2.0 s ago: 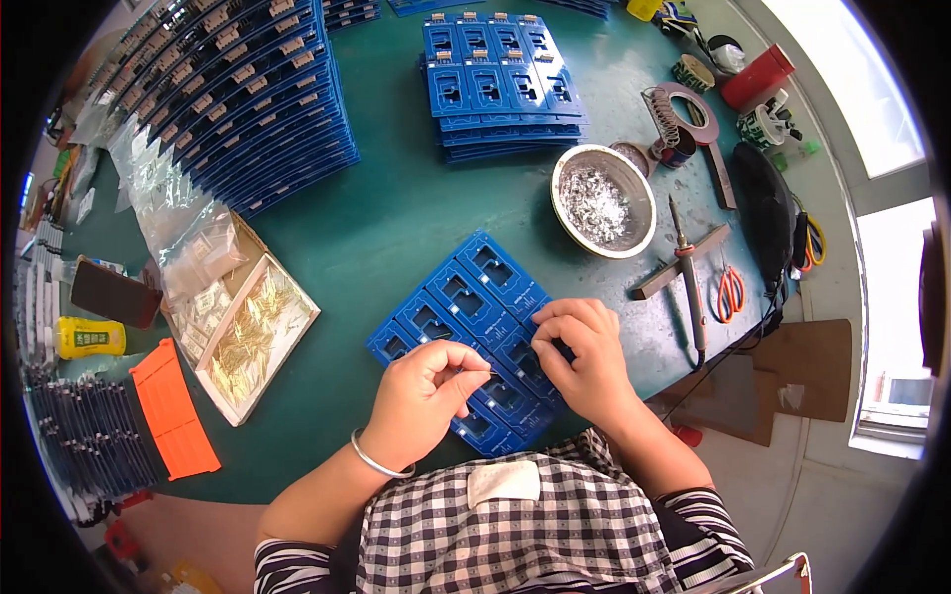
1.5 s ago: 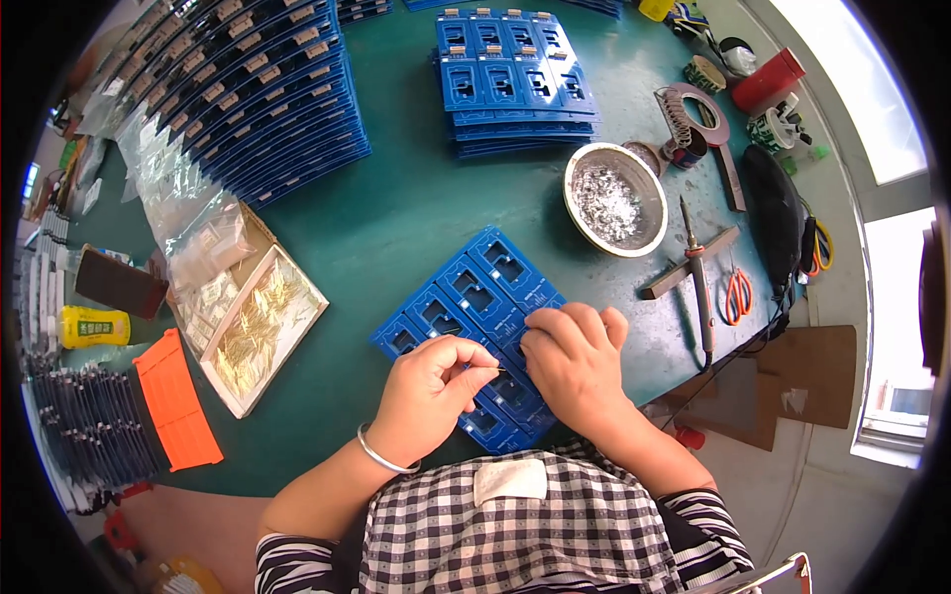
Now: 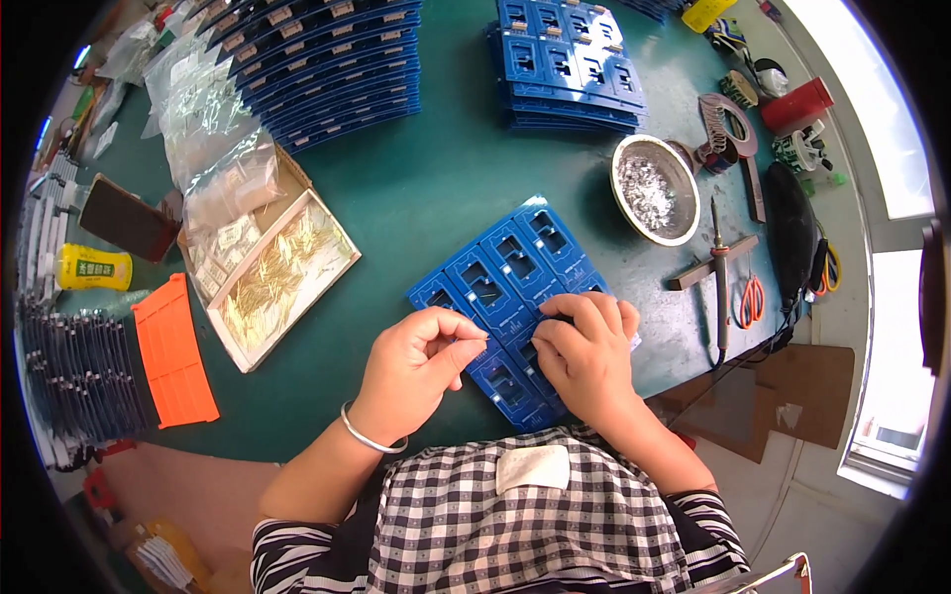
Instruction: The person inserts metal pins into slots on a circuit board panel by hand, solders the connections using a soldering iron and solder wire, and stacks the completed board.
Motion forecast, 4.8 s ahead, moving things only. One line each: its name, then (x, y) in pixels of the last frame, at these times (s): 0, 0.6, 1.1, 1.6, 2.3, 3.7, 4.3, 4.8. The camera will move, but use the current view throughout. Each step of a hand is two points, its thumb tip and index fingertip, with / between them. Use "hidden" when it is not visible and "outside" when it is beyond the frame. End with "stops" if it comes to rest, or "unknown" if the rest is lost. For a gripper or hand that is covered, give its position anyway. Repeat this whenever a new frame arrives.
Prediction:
small brass pins: (487, 340) (427, 335) (320, 315) (246, 297) hidden hidden hidden hidden
left hand: (479, 343)/(477, 338) (416, 336)/(414, 328) (300, 317)/(299, 308) (235, 297)/(234, 296) (275, 320)/(258, 280) (420, 339)/(431, 316) (309, 276)/(298, 272) (290, 272)/(283, 267)
right hand: (541, 347)/(540, 337) (550, 352)/(541, 335) (583, 355)/(563, 320) (587, 385)/(633, 302) (629, 349)/(641, 316) (592, 335)/(597, 334) (594, 335)/(598, 328) (583, 333)/(587, 324)

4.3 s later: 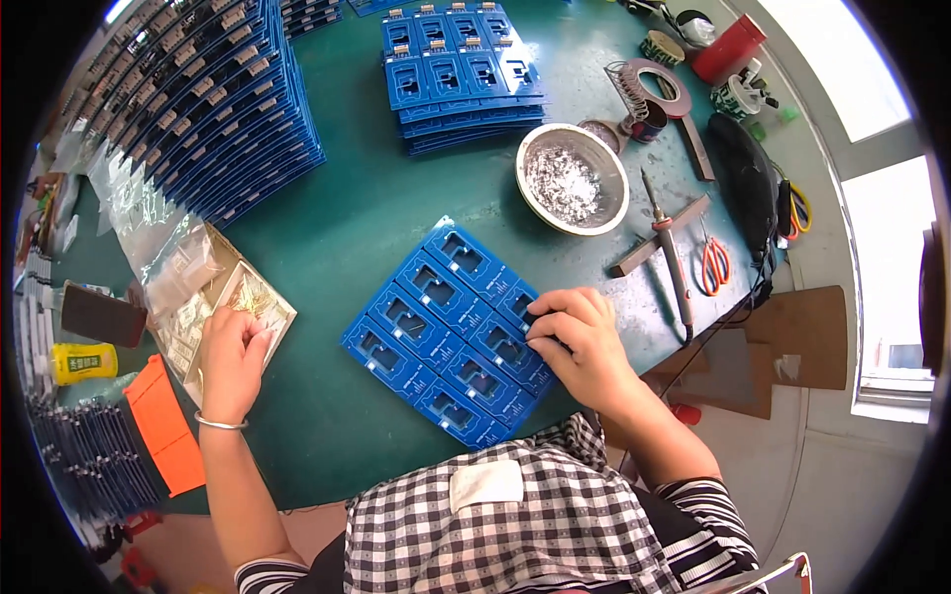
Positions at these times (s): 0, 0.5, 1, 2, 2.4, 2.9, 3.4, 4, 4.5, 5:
small brass pin: hidden hidden (244, 332) (440, 409) (456, 434) (510, 328) hidden hidden hidden hidden
left hand: (263, 337)/(252, 336) (246, 337)/(239, 334) (241, 339)/(232, 335) (428, 418)/(418, 387) (451, 436)/(434, 398) (371, 395)/(381, 397) (371, 392)/(380, 387) (396, 385)/(410, 379) (419, 435)/(427, 425) (448, 477)/(446, 454)
right hand: (538, 343)/(538, 336) (525, 343)/(525, 335) (529, 351)/(522, 341) (467, 408)/(455, 397) (461, 438)/(462, 432) (538, 344)/(520, 327) (527, 342)/(508, 311) (535, 324)/(527, 322) (541, 327)/(531, 303) (526, 441)/(510, 397)

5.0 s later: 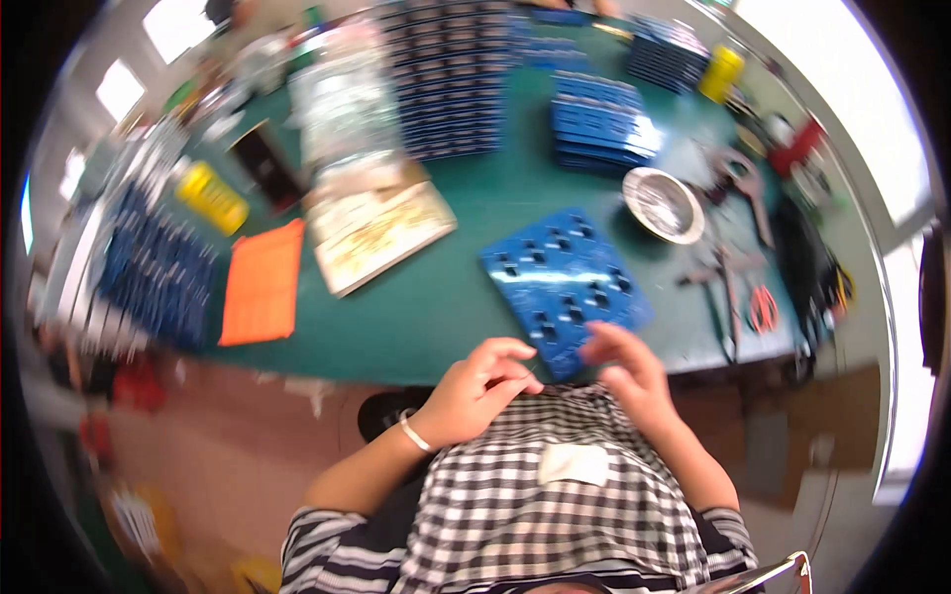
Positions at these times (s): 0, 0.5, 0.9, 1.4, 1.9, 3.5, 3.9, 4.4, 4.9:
grey and red soldering iron: (728, 290) (728, 290) (694, 285) (649, 280) (603, 275) (580, 291) (576, 294) (634, 264) (606, 278)
thin solder wire: hidden hidden hidden hidden hidden (491, 263) (493, 264) (491, 253) (522, 246)
left hand: (519, 383)/(528, 357) (577, 362)/(574, 359) (473, 369)/(467, 363) (402, 439)/(393, 433) (548, 343)/(549, 349) (469, 273)/(474, 262) (475, 274)/(480, 260) (477, 262)/(482, 249) (499, 258)/(504, 246)
right hand: (592, 370)/(591, 326) (680, 332)/(672, 331) (752, 298)/(735, 285) (784, 295)/(774, 278) (587, 353)/(605, 327) (565, 299)/(581, 279) (559, 303)/(578, 285) (622, 267)/(625, 252) (593, 281)/(596, 269)

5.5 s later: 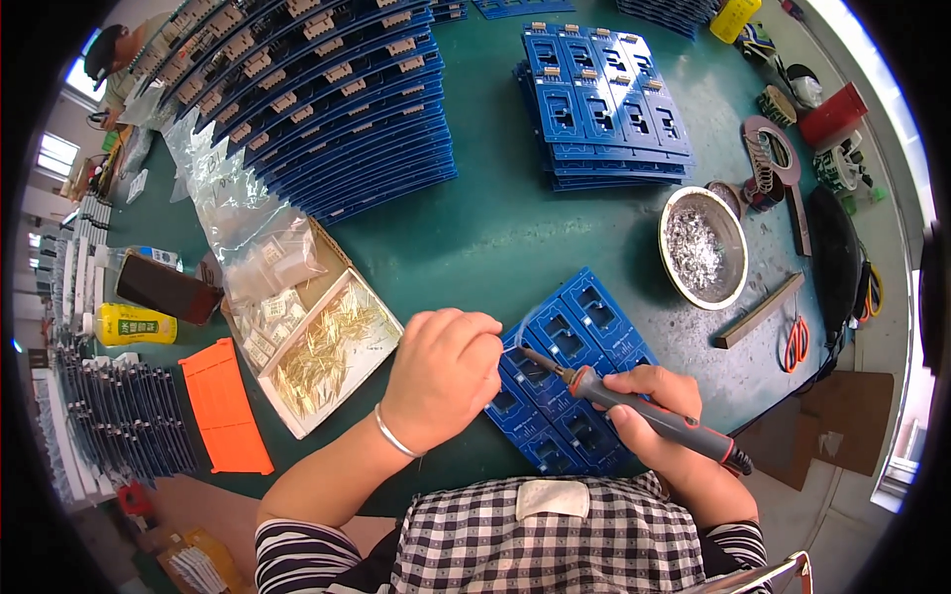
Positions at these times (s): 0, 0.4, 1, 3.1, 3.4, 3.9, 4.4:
grey and red soldering iron: (621, 404) (680, 376) (654, 373) (778, 349) (651, 489) (661, 474) (610, 462)
thin solder wire: (510, 349) (534, 320) (545, 320) hidden hidden (459, 416) (487, 402)
left hand: (489, 359)/(493, 348) (510, 327)/(511, 328) (523, 326)/(521, 328) (723, 558)/(724, 540) (597, 518)/(596, 499) (444, 432)/(435, 430) (468, 413)/(466, 412)
right hand: (611, 413)/(614, 381) (662, 381)/(664, 352) (638, 384)/(637, 355) (830, 420)/(813, 370) (613, 523)/(642, 500) (642, 502)/(656, 465) (601, 472)/(605, 441)

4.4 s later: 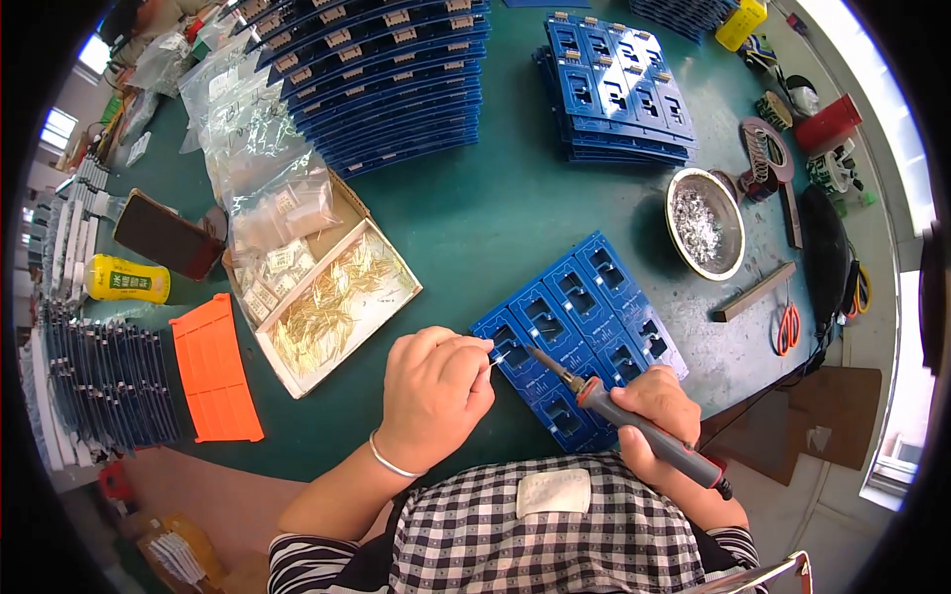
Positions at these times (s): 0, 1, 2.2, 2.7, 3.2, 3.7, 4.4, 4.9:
grey and red soldering iron: (624, 419) (611, 411) (746, 305) (756, 223) (764, 252) (773, 300) (742, 380) (663, 423)
thin solder wire: (499, 359) (503, 348) hidden (489, 412) (513, 405) (481, 389) (482, 380) (507, 379)
left hand: (478, 371)/(479, 367) (479, 362)/(481, 359) (493, 389)/(479, 385) (475, 422)/(460, 418) (486, 418)/(482, 414) (469, 409)/(464, 403) (462, 395)/(456, 387) (485, 386)/(487, 386)
right hand: (615, 429)/(619, 398) (601, 419)/(603, 390) (748, 321)/(753, 299) (742, 238)/(740, 225) (744, 241)/(741, 225) (773, 333)/(781, 287) (735, 391)/(741, 345) (657, 440)/(655, 408)

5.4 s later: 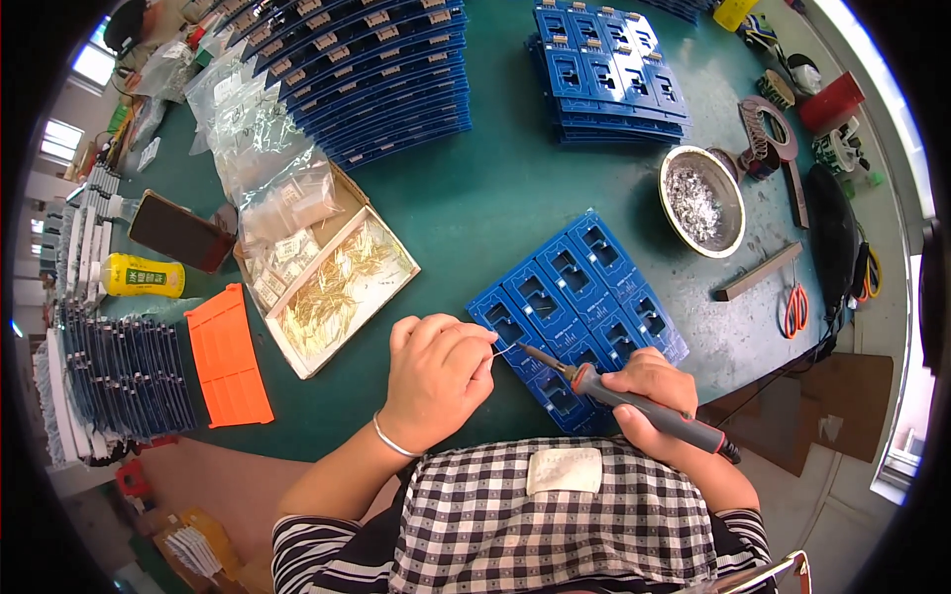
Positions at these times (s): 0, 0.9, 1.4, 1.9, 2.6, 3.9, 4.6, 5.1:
grey and red soldering iron: (620, 399) (756, 277) (757, 289) (764, 205) (761, 332) (662, 353) (643, 354) (637, 366)
thin solder wire: (504, 350) (495, 350) (495, 352) (487, 336) (529, 326) (527, 299) stops
left hand: (479, 358)/(483, 357) (472, 360)/(474, 357) (472, 361)/(474, 357) (476, 338)/(474, 335) (509, 332)/(512, 330) (506, 312)/(512, 299) stops
right hand: (607, 414)/(608, 384) (756, 280)/(747, 261) (750, 289)/(744, 276) (756, 195)/(743, 191) (766, 340)/(751, 312) (649, 367)/(651, 336) (631, 371)/(635, 337) (618, 380)/(627, 347)

